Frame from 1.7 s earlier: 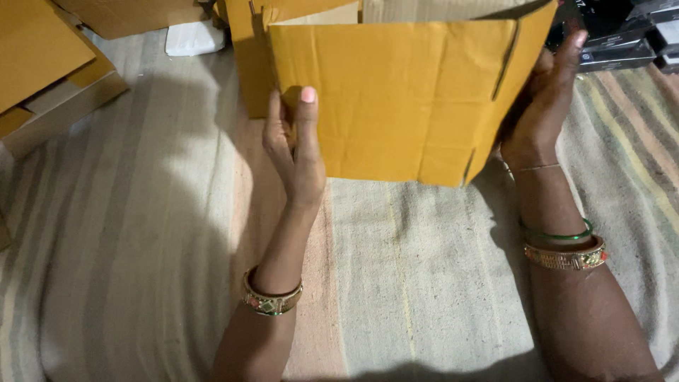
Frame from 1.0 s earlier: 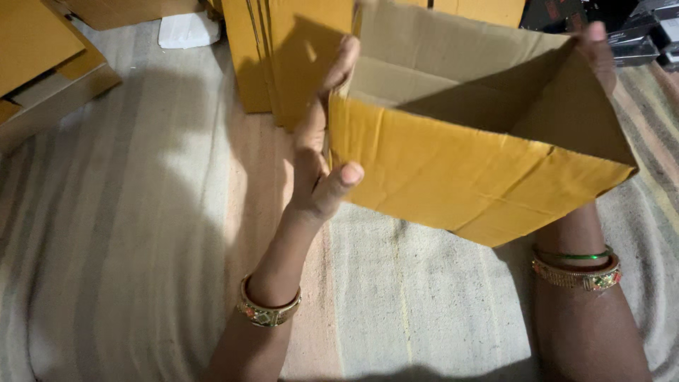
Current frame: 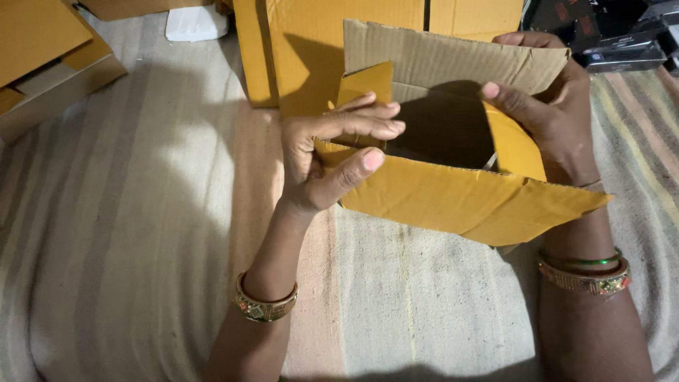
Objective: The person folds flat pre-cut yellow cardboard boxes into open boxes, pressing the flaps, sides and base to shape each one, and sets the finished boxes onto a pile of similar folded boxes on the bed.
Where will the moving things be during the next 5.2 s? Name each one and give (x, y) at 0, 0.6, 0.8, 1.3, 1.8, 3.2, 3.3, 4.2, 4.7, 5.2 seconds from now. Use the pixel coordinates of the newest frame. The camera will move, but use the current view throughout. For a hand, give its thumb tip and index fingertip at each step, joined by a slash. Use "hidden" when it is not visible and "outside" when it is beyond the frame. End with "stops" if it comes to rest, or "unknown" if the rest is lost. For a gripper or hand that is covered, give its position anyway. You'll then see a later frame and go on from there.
yellow cardboard box: (451, 143) (445, 149) (449, 148) (448, 158) (448, 158) (442, 160) (442, 161) (446, 166) (383, 136) (379, 133)
left hand: (380, 155)/(387, 136) (381, 171)/(378, 160) (380, 145)/(376, 133) (394, 135)/(339, 60) (392, 135)/(361, 63) (356, 121)/(383, 105) (353, 121)/(384, 103) (379, 218)/(395, 115) (338, 195)/(330, 118) (415, 191)/(362, 107)
right hand: (485, 89)/(504, 46) (481, 147)/(489, 75) (479, 125)/(494, 68) (505, 112)/(482, 96) (543, 113)/(485, 94) (519, 168)/(507, 160) (520, 167)/(512, 162) (537, 255)/(516, 170) (475, 173)/(460, 123) (423, 184)/(421, 111)

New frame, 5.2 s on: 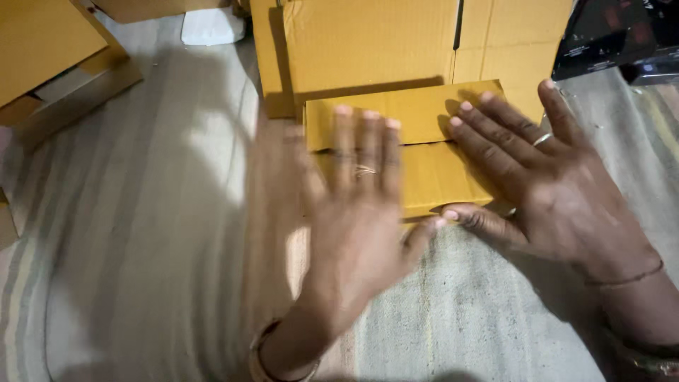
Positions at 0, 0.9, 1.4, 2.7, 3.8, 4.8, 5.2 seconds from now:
yellow cardboard box: (403, 151) (406, 150) (403, 155) (487, 98) (434, 178) stops
left hand: (439, 212)/(386, 121) (442, 215)/(355, 122) (413, 187)/(348, 126) (389, 193)/(349, 115) (362, 207)/(373, 207) (365, 209)/(337, 186) (372, 217)/(351, 130)
right hand: (451, 211)/(451, 129) (445, 170)/(482, 109) (471, 160)/(472, 113) (534, 168)/(590, 24) (541, 185)/(523, 183) (527, 179)/(532, 161) (525, 183)/(512, 112)

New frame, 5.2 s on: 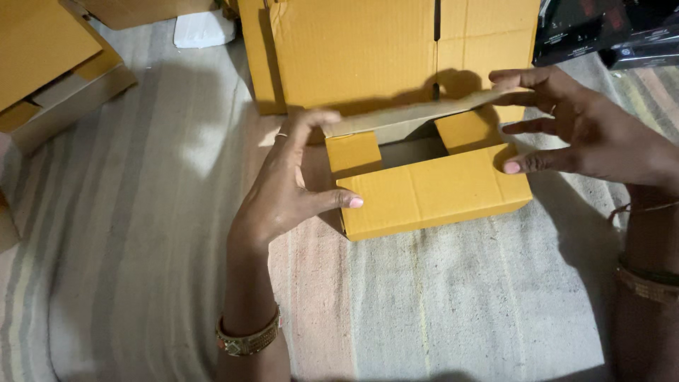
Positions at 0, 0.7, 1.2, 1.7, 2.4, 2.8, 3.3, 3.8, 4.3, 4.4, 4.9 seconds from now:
yellow cardboard box: (424, 168) (426, 172) (427, 171) (426, 172) (429, 161) (432, 144) (419, 127) (419, 124) (420, 121) (419, 121) (441, 125)
left hand: (364, 207)/(340, 123) (357, 183)/(355, 170) (357, 178)/(327, 131) (354, 201)/(331, 129) (357, 201)/(348, 119) (364, 181)/(344, 117) (404, 189)/(348, 69) (447, 181)/(439, 58) (456, 183)/(411, 58) (447, 153)/(383, 49) (399, 151)/(368, 83)
right hand: (511, 168)/(495, 100) (500, 147)/(497, 142) (488, 147)/(502, 126) (494, 161)/(477, 119) (502, 160)/(485, 81) (501, 105)/(478, 69) (507, 73)/(494, 58) (508, 69)/(487, 61) (502, 67)/(485, 59) (502, 68)/(485, 59) (541, 55)/(504, 51)

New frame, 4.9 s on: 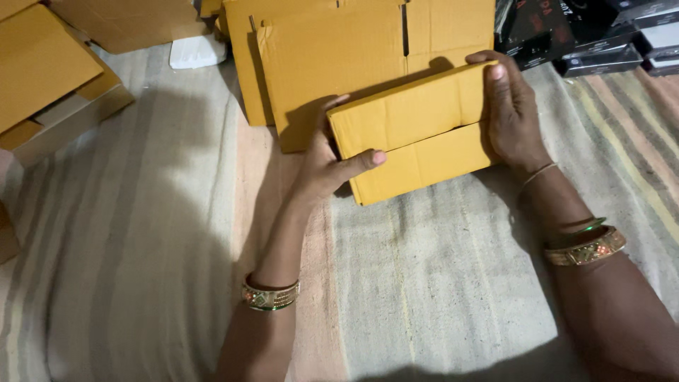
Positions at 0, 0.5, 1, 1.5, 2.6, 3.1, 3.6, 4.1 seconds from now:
left hand: (378, 156)/(349, 98) (377, 148)/(357, 108) (367, 155)/(341, 110) (373, 155)/(345, 96) (373, 136)/(331, 85) (428, 187)/(408, 71) (422, 181)/(401, 74) (423, 179)/(401, 75)
right hand: (496, 69)/(467, 66) (418, 81)/(424, 46) (463, 58)/(465, 35) (492, 43)/(483, 58) (491, 61)/(467, 64) (486, 60)/(465, 65) (481, 60)/(460, 67) (482, 60)/(459, 67)

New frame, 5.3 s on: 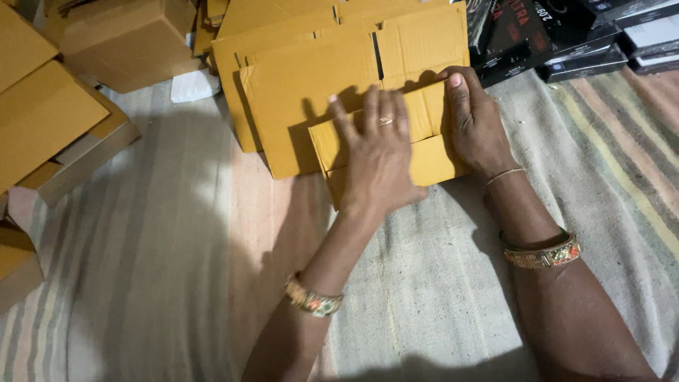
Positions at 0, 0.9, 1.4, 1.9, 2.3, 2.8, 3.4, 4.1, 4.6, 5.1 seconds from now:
yellow cardboard box: (393, 142) (392, 142) (389, 145) (390, 142) (390, 141) (394, 142) (394, 144) (403, 143) (400, 143) (419, 146)
left hand: (426, 197)/(393, 93) (398, 202)/(341, 106) (305, 163)/(297, 114) (423, 201)/(365, 99) (425, 192)/(381, 97) (355, 146)/(302, 122) (356, 143)/(351, 135) (362, 149)/(355, 134) (363, 150)/(354, 134) (398, 181)/(362, 140)
right hand: (456, 75)/(445, 78) (454, 78)/(439, 78) (459, 78)/(446, 79) (458, 75)/(445, 77) (456, 76)/(444, 79) (461, 74)/(444, 78) (463, 75)/(446, 79) (418, 102)/(418, 67) (455, 79)/(450, 57) (379, 131)/(374, 122)

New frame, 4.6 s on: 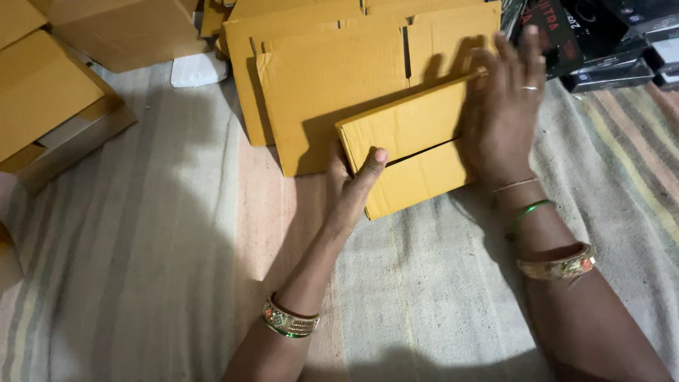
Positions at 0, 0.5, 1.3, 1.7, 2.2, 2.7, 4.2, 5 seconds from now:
yellow cardboard box: (417, 144) (445, 150) (440, 152) (454, 146) (483, 176) (473, 185) hidden hidden
left hand: (381, 150)/(368, 132) (418, 185)/(379, 140) (410, 179)/(382, 138) (419, 189)/(389, 141) (419, 220)/(405, 171) (416, 218)/(408, 167) (202, 179)/(250, 135) (312, 153)/(270, 124)
right hand: (479, 81)/(475, 59) (408, 131)/(400, 121) (480, 86)/(464, 107) (533, 73)/(507, 96) (435, 154)/(442, 169) (494, 105)/(492, 139) (537, 68)/(521, 74) (484, 104)/(494, 87)

